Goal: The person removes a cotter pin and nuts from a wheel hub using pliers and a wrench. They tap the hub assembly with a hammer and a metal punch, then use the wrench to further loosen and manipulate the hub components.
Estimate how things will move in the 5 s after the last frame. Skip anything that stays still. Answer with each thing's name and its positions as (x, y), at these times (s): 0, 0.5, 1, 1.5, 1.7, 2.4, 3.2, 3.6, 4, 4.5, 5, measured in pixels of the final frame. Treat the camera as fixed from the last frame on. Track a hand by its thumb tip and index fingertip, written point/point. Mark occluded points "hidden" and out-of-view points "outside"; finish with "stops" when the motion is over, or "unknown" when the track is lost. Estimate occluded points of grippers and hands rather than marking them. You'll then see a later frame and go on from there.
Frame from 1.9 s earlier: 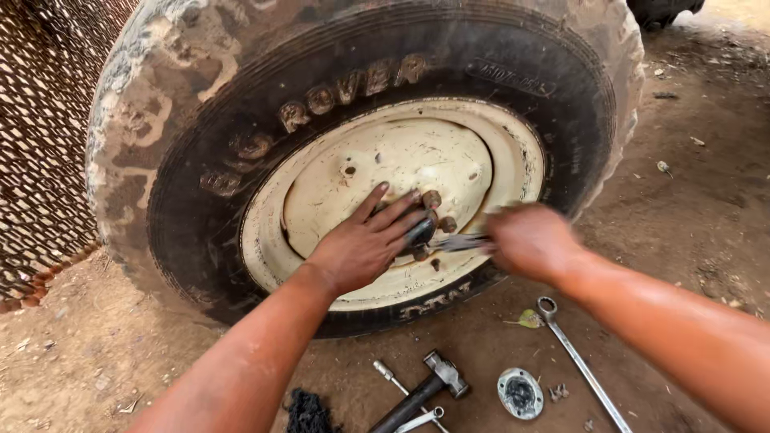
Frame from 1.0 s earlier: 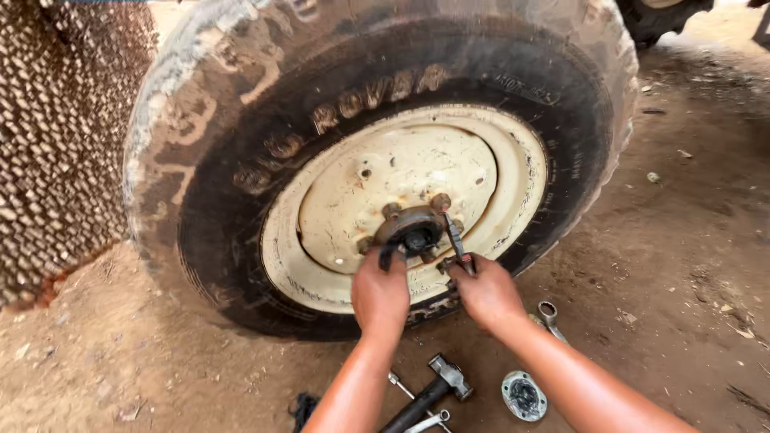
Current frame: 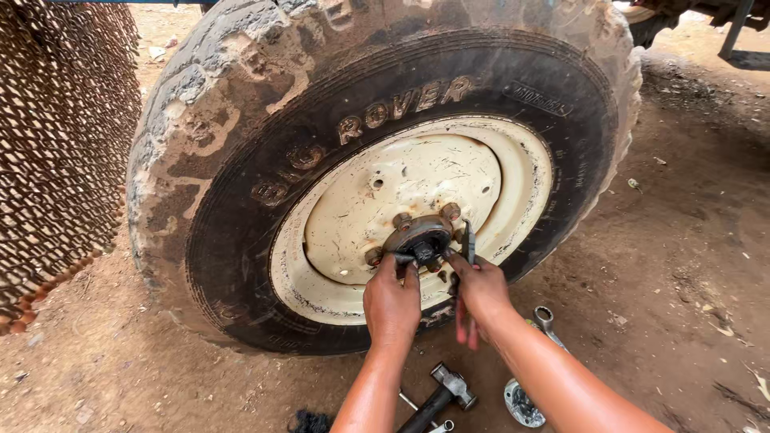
red-handled combination pliers: (467, 283) (453, 285) (466, 281) (459, 273) (460, 272) outside outside hidden hidden hidden hidden
small ring wrench: (440, 428) (440, 428) (440, 428) (440, 428) (440, 428) (440, 428) outside (451, 385) (407, 314) (409, 311) (389, 315)
left hand: (413, 266)/(404, 264) (412, 264)/(399, 263) (420, 268)/(404, 257) (420, 269)/(403, 259) (420, 268)/(406, 259) (427, 276)/(407, 261) (417, 293)/(402, 268) (408, 274)/(398, 260) (360, 257)/(357, 266) (345, 259)/(352, 271) (339, 268)/(346, 272)
right hand: (456, 262)/(454, 274) (449, 255)/(442, 266) (453, 256)/(445, 269) (452, 252)/(442, 262) (448, 247)/(440, 261) outside outside (475, 417)/(481, 382) (419, 349)/(423, 325) (419, 349)/(421, 334) (409, 338)/(409, 330)

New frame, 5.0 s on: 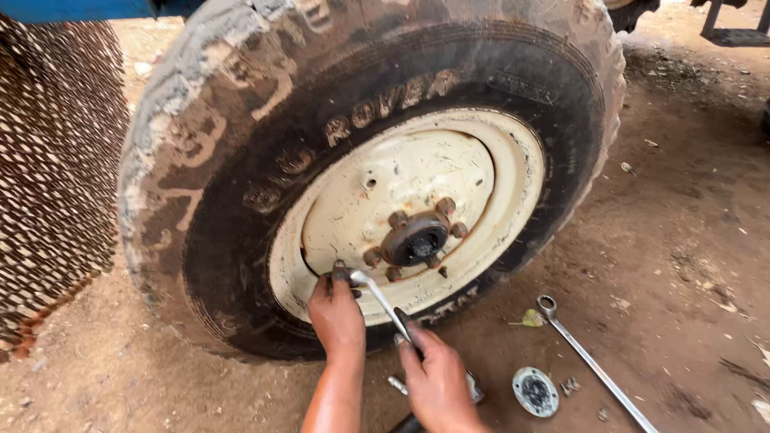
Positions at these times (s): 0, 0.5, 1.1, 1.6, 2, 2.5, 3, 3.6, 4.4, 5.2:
small ring wrench: (390, 314) (407, 341) (405, 330) (391, 331) (419, 306) (414, 316) (406, 341) (446, 405) outside hidden
cylindrical metal punch: hidden hidden hidden hidden hidden hidden hidden hidden outside (396, 326)
left hand: (337, 270)/(345, 274) (337, 272)/(344, 274) (328, 270)/(336, 274) (324, 270)/(333, 276) (324, 267)/(331, 273) (341, 265)/(348, 271) (352, 265)/(356, 271) (387, 269)/(383, 260) (420, 281)/(413, 263) (350, 259)/(358, 261)
right hand: (412, 336)/(411, 328) (415, 348)/(411, 347) (407, 344)/(401, 345) (409, 343)/(404, 330) (421, 333)/(416, 326) (424, 334)/(423, 328) (422, 346)/(421, 338) (457, 423)/(457, 411) outside (397, 348)/(402, 344)

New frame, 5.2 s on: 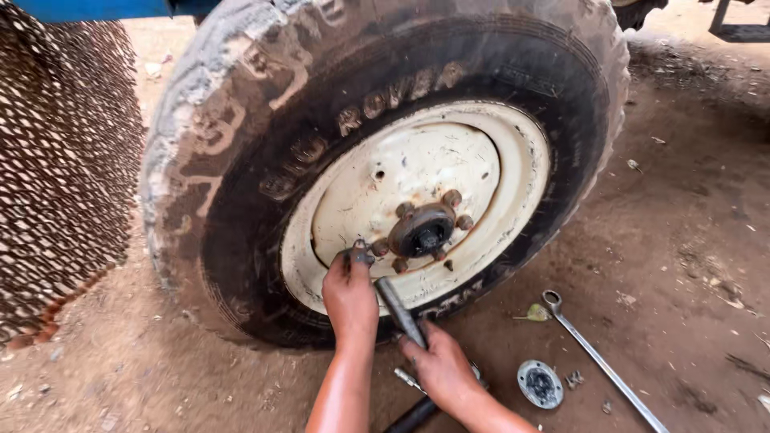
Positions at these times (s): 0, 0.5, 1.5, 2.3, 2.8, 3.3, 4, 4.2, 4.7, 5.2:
cylindrical metal punch: (403, 315) (417, 290) (427, 285) (425, 283) (417, 292) (409, 325) hidden hidden hidden hidden
left hand: (358, 251)/(365, 253) (358, 249)/(364, 257) (346, 253)/(352, 257) (348, 257)/(353, 262) (354, 259)/(358, 263) (357, 253)/(365, 263) (439, 240)/(424, 222) (434, 232)/(439, 188) (429, 234)/(434, 196) (433, 236)/(441, 196)
right hand: (404, 339)/(409, 335) (416, 309)/(415, 319) (424, 311)/(418, 322) (419, 317)/(414, 326) (414, 318)/(414, 324) (415, 353)/(424, 347) (446, 244)/(432, 254) stops

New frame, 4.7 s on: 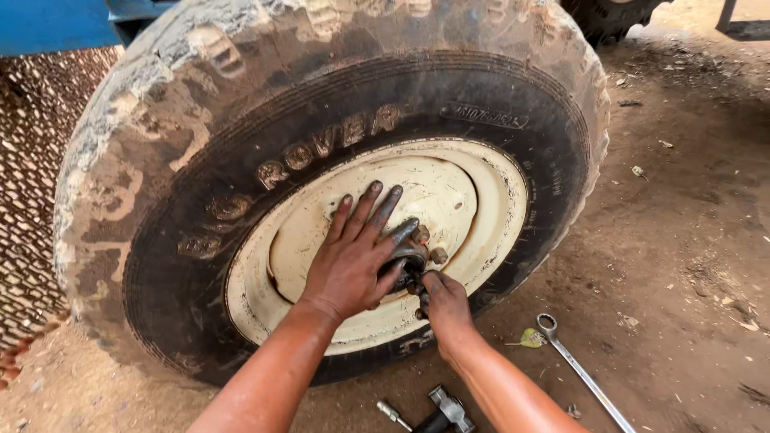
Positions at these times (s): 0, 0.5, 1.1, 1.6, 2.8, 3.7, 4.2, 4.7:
left hand: (403, 267)/(408, 225) (407, 269)/(415, 226) (404, 269)/(399, 238) (407, 267)/(403, 233) (411, 269)/(408, 223) (411, 277)/(410, 223) (408, 281)/(418, 226) (406, 270)/(412, 227)
right hand: (427, 274)/(413, 276) (431, 271)/(419, 277) (424, 259)/(418, 274) (429, 259)/(417, 268) (436, 283)/(430, 294) (453, 328)/(459, 312) (438, 275)/(443, 268) (434, 261)/(426, 272)

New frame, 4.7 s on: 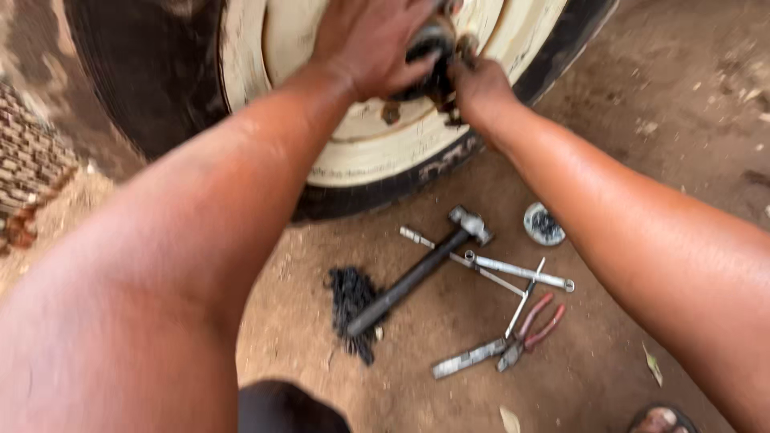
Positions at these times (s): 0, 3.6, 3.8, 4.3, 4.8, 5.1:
red and black needle-nose pliers: hidden hidden (441, 95) (459, 268) (459, 210) (447, 115)
left hand: (425, 65)/(426, 9) (451, 60)/outside (446, 63)/outside (448, 58)/outside (438, 60)/outside (441, 49)/outside
right hand: (452, 62)/(442, 80) (347, 141)/(249, 148) (480, 85)/(441, 120) (443, 242)/(430, 245) (442, 208)/(439, 207) (435, 142)/(441, 148)

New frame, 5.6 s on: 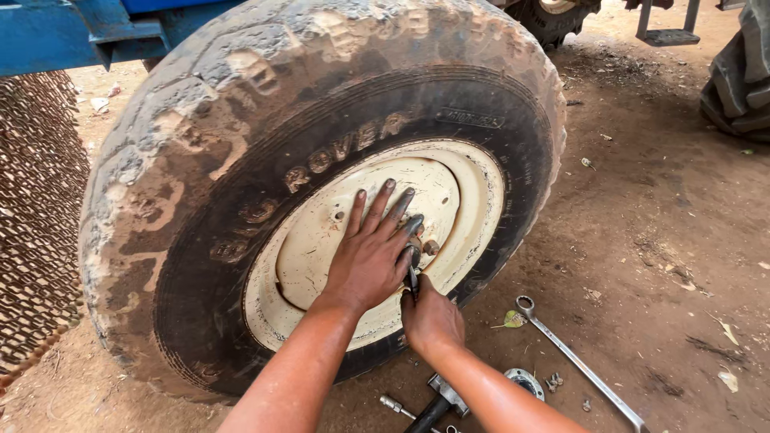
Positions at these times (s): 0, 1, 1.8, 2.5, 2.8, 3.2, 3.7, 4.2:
red and black needle-nose pliers: (414, 284) (429, 289) outside outside stops
large ring wrench: (585, 370) (585, 370) (585, 370) (585, 370) (585, 370) (575, 374) (591, 336) (503, 373)
left hand: (412, 250)/(415, 218) (407, 254)/(413, 220) (414, 258)/(410, 218) (383, 274)/(387, 225) (375, 271)/(377, 210) (389, 261)/(380, 216) (395, 260)/(385, 214) (369, 296)/(358, 283)
right hand: (407, 293)/(417, 286) (431, 287)/(438, 275) outside (422, 316)/(430, 310) (534, 384)/(545, 375) (567, 367)/(582, 346) (578, 330)/(585, 341) (495, 358)/(498, 348)

